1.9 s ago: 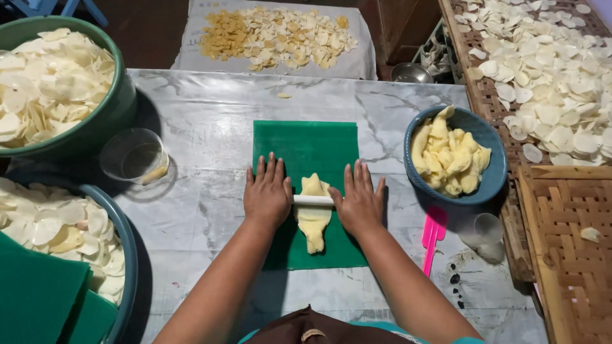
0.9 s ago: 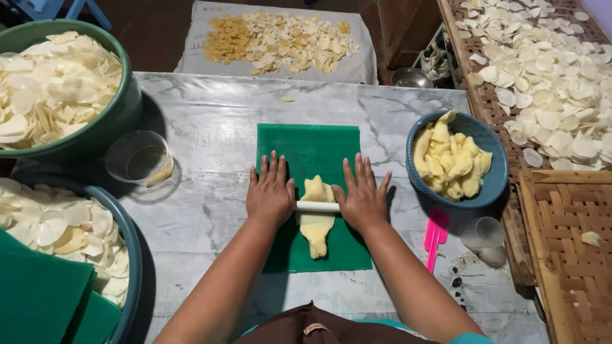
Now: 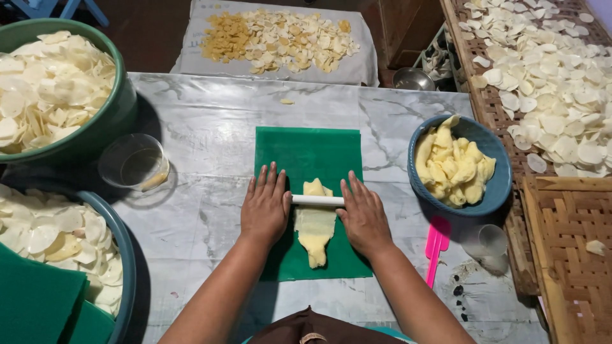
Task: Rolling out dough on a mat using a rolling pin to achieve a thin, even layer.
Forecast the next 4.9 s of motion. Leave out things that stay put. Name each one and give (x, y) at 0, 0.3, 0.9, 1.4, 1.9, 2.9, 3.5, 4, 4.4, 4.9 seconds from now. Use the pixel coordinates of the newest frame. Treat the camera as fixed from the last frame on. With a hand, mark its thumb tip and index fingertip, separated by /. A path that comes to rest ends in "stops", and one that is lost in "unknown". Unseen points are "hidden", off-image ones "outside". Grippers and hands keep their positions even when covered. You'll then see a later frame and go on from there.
white rolling pin: (317, 201) (315, 197) (312, 198) (317, 208) (319, 192) (317, 193) (315, 216) (316, 227) (316, 198) (317, 212)
left hand: (291, 193)/(284, 173) (289, 188)/(283, 169) (291, 183)/(283, 164) (292, 202)/(283, 181) (293, 179)/(285, 159) (294, 181)/(286, 160) (293, 203)/(287, 180) (288, 234)/(284, 207) (293, 169)/(283, 145) (300, 210)/(296, 182)
right hand: (337, 209)/(342, 181) (330, 200)/(347, 174) (330, 192)/(344, 167) (332, 216)/(347, 186) (338, 201)/(344, 177) (330, 198)/(347, 168) (335, 208)/(345, 183) (336, 241)/(351, 212) (331, 175)/(348, 152) (331, 220)/(338, 192)

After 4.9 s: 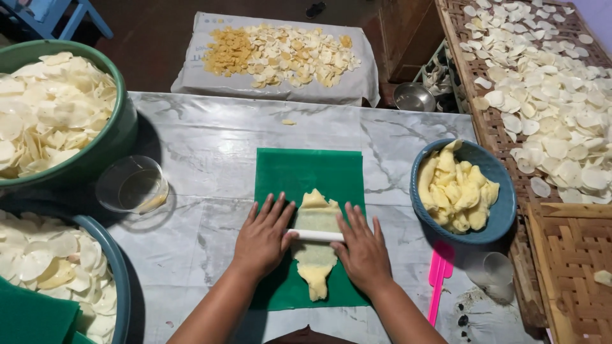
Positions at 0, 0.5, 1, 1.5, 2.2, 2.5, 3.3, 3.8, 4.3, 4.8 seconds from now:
white rolling pin: (316, 235) (318, 204) (317, 206) (314, 199) (316, 198) (317, 188) (318, 192) (318, 192) (317, 183) (316, 204)
left hand: (297, 233)/(294, 203) (293, 205)/(296, 187) (295, 204)/(289, 180) (294, 190)/(285, 170) (289, 197)/(290, 189) (291, 190)/(293, 176) (297, 192)/(291, 169) (297, 193)/(293, 168) (299, 176)/(290, 157) (292, 217)/(287, 191)
right hand: (330, 244)/(337, 214) (342, 212)/(341, 191) (334, 210)/(346, 182) (331, 195)/(347, 170) (349, 208)/(342, 195) (339, 199)/(342, 176) (330, 205)/(349, 177) (328, 198)/(347, 169) (323, 181)/(346, 159) (326, 223)/(345, 192)

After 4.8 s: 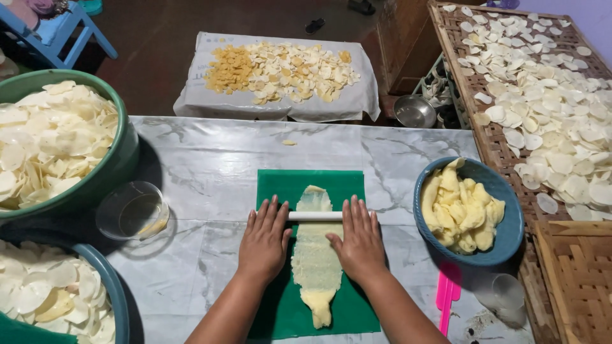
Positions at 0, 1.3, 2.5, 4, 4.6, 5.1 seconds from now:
white rolling pin: (316, 216) (310, 221) (317, 222) (316, 259) (316, 231) (317, 221)
pale yellow piece of dough: (317, 255) (318, 257) (318, 258) (319, 282) (315, 267) (315, 261)
left hand: (291, 230)/(286, 204) (273, 232)/(288, 218) (295, 238)/(292, 211) (293, 249)/(285, 223) (290, 214)/(282, 192) (281, 231)/(281, 216)
right hand: (326, 235)/(345, 203) (315, 188)/(317, 177) (331, 245)/(345, 213) (332, 256)/(346, 228) (338, 225)/(352, 200) (348, 195)/(354, 205)

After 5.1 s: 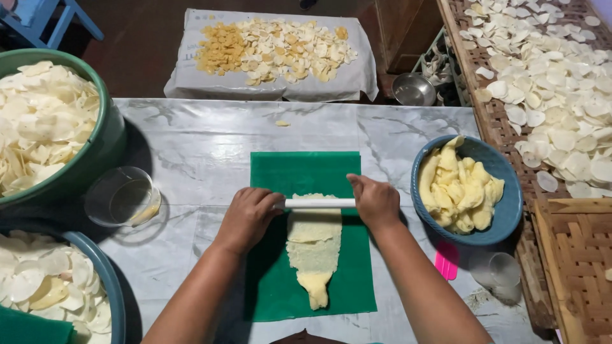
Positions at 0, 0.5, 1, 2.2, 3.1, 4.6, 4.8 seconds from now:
white rolling pin: (318, 204) (316, 214) (316, 198) (317, 254) (318, 248) (355, 232) (358, 231)
left hand: (281, 213)/(281, 199) (289, 201)/(284, 179) (286, 208)/(286, 194) (297, 248)/(290, 220) (299, 235)/(287, 209) (320, 294)/(330, 285) (324, 285)/(330, 276)
right hand: (349, 179)/(355, 189) (337, 210)/(352, 185) (339, 207)/(343, 193) (337, 247)/(349, 219) (333, 229)/(347, 200) (390, 263)/(384, 244) (392, 265)/(386, 246)

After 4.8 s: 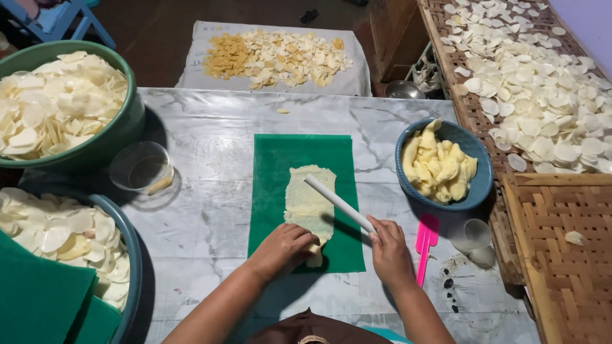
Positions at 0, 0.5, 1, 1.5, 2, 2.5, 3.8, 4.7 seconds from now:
white rolling pin: (343, 205) (347, 201) (322, 221) (313, 221) (310, 215) (309, 235) (308, 215) (306, 205)
left hand: (312, 253)/(317, 244) (304, 227)/(318, 204) (296, 214)/(291, 191) (295, 209)/(285, 186) (288, 195)/(277, 175) (281, 218)/(274, 195) (280, 179)/(268, 156) (269, 203)/(278, 195)
right hand: (374, 235)/(368, 217) (375, 231)/(370, 214) (329, 229)/(332, 203) (327, 216)/(339, 189) (327, 210)/(339, 182) (328, 239)/(328, 215) (325, 185)/(339, 159) (345, 214)/(329, 199)

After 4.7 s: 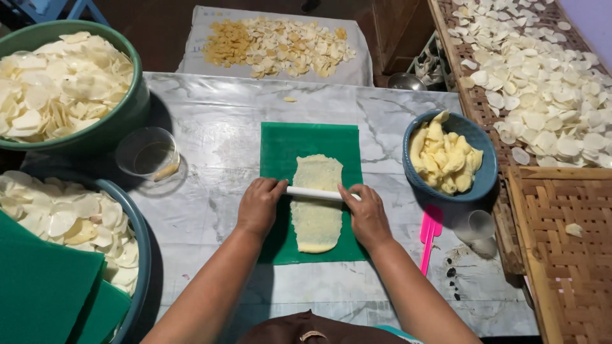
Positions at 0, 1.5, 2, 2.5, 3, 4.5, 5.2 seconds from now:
white rolling pin: (314, 193) (319, 182) (320, 159) (316, 187) (317, 208) (318, 237) (321, 200)
left hand: (277, 191)/(286, 183) (299, 175)/(290, 154) (297, 122)/(285, 107) (292, 183)/(284, 168) (294, 202)/(287, 177) (293, 250)/(288, 221) (296, 197)/(285, 175)
right hand: (353, 204)/(337, 188) (333, 181)/(344, 157) (329, 130)/(346, 112) (338, 190)/(347, 174) (336, 205)/(347, 181) (338, 254)/(349, 223) (335, 208)/(351, 182)

